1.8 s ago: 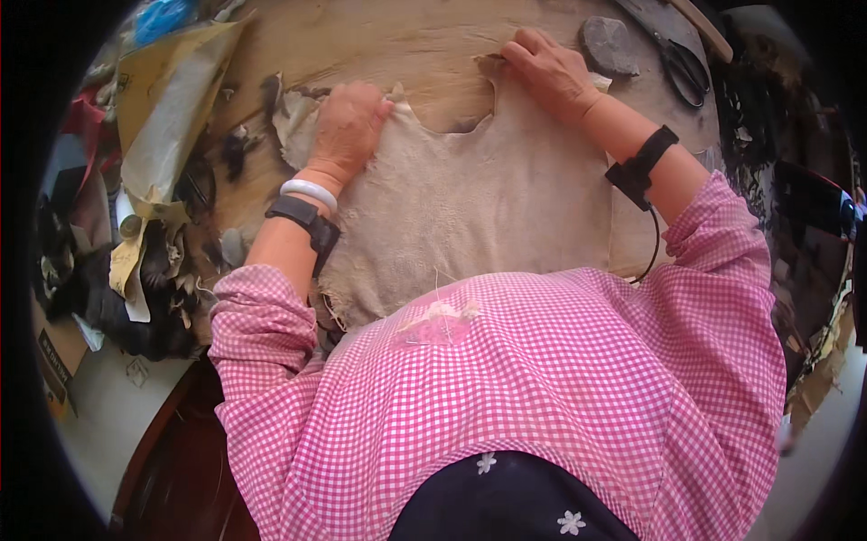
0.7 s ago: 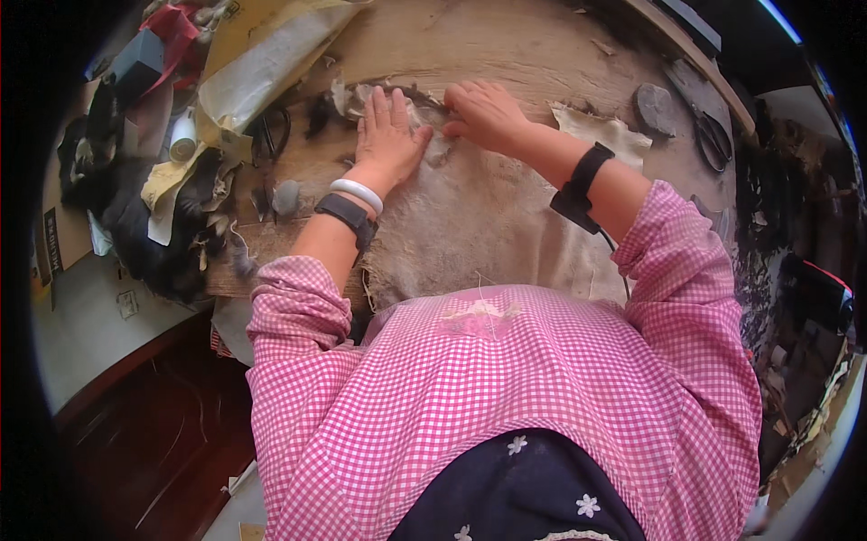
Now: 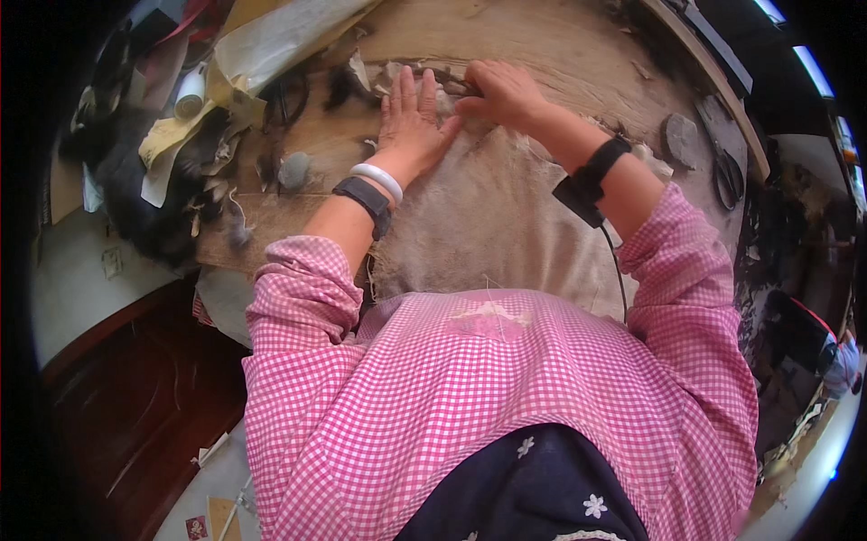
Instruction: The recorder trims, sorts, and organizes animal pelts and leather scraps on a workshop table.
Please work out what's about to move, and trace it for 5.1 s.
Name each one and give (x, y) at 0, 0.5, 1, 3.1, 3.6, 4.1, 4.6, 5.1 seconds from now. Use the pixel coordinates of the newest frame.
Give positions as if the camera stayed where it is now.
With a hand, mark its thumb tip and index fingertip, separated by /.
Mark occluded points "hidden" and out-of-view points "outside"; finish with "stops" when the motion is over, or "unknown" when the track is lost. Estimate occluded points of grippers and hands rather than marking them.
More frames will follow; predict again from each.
beige animal pelt with dark fur underside: (494, 216) (510, 221) (527, 224) (564, 340) (432, 313) (432, 313) (451, 277) (484, 269)
right hand: (463, 103)/(471, 85) (508, 101)/(507, 75) (606, 166)/(627, 123) (701, 116)/(693, 88) (564, 297)/(554, 277) (566, 324)/(559, 304) (560, 315)/(562, 284) (578, 341)/(576, 337)

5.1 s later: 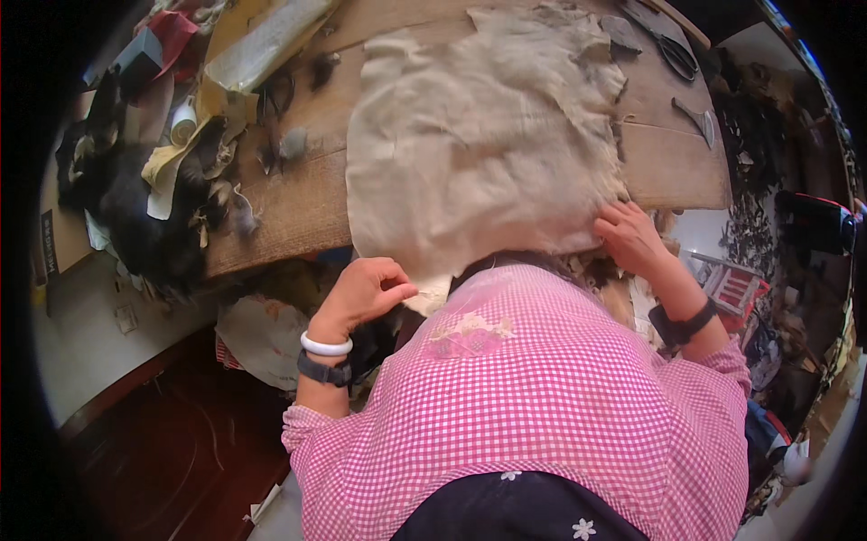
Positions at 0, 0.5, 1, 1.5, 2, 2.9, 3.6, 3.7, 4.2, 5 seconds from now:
beige animal pelt with dark fur underside: (485, 151) (492, 143) (492, 122) (506, 132) (511, 130) (497, 131) (522, 132) (524, 129) (524, 129) (529, 120)
left hand: (407, 282)/(404, 269) (447, 256)/(436, 205) (472, 207)/(482, 156) (474, 86)/(456, 43) (476, 51)/(466, 49) (466, 39)/(458, 37) (518, 69)/(503, 32) (518, 58)/(505, 29) (519, 31)/(512, 31) (526, 26)/(521, 25)
right hand: (608, 238)/(604, 232) (553, 245)/(530, 193) (546, 193)/(517, 148) (528, 43)/(530, 17) (525, 34)/(529, 29) (480, 33)/(484, 28) (571, 82)/(582, 50) (558, 85)/(566, 49) unknown

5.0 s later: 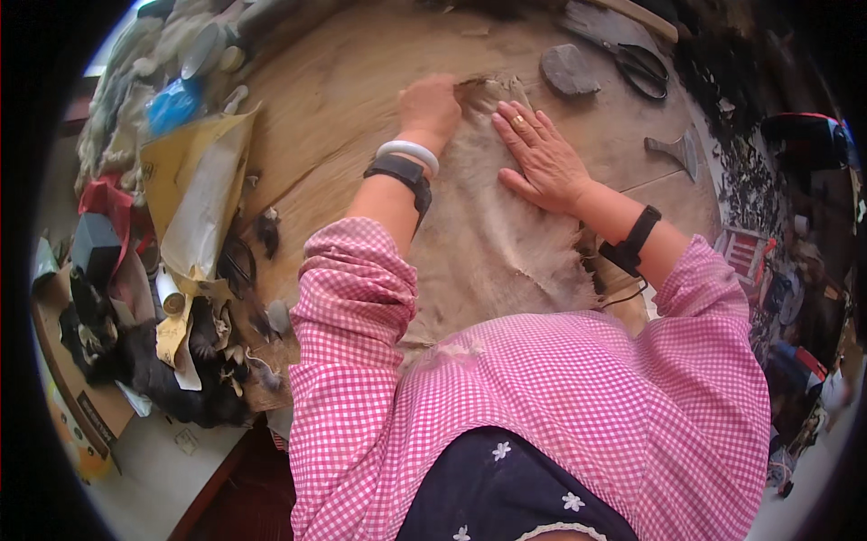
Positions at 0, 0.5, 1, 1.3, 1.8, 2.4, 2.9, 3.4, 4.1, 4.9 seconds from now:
beige animal pelt with dark fur underside: (485, 250) (487, 247) (492, 249) (476, 247) (475, 246) (465, 250) (465, 250) (448, 251) (456, 254) (450, 247)
left hand: (457, 91)/(452, 89) (462, 82)/(449, 84) (459, 70)/(449, 78) (456, 91)/(435, 109) (443, 97)/(428, 103) (411, 125)/(395, 131) (383, 145)/(375, 151) (446, 326)/(446, 281) (335, 223)/(324, 228) (410, 323)/(386, 276)
right hand: (503, 169)/(501, 115) (503, 169)/(504, 113) (504, 170)/(507, 114) (505, 168)/(509, 112) (505, 166)/(507, 110) (506, 165)/(506, 110) (509, 163)/(507, 110) (512, 157)/(507, 105) (506, 159)/(490, 115) (520, 280)/(480, 248)

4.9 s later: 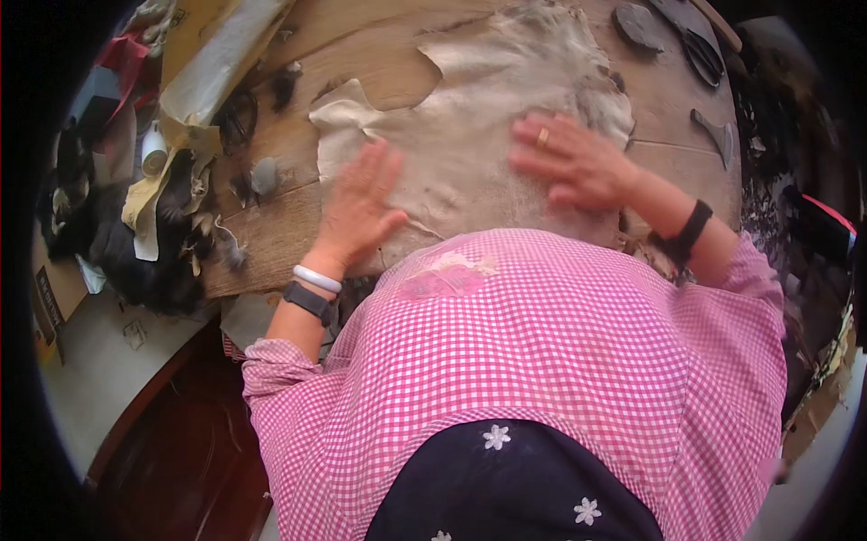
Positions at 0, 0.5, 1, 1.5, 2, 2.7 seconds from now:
beige animal pelt with dark fur underside: (474, 149) (478, 150) (469, 153) (459, 128) (455, 130) (464, 134)
left hand: (413, 210)/(402, 151) (352, 143)/(324, 110) (298, 134)/(287, 100) (468, 269)/(490, 243) (365, 302)/(348, 284) (310, 276)/(318, 259)
right hand: (545, 196)/(512, 150) (573, 86)/(591, 50) (631, 55)/(625, 47) (581, 122)/(580, 87) (584, 147)/(587, 104) (650, 168)/(642, 159)

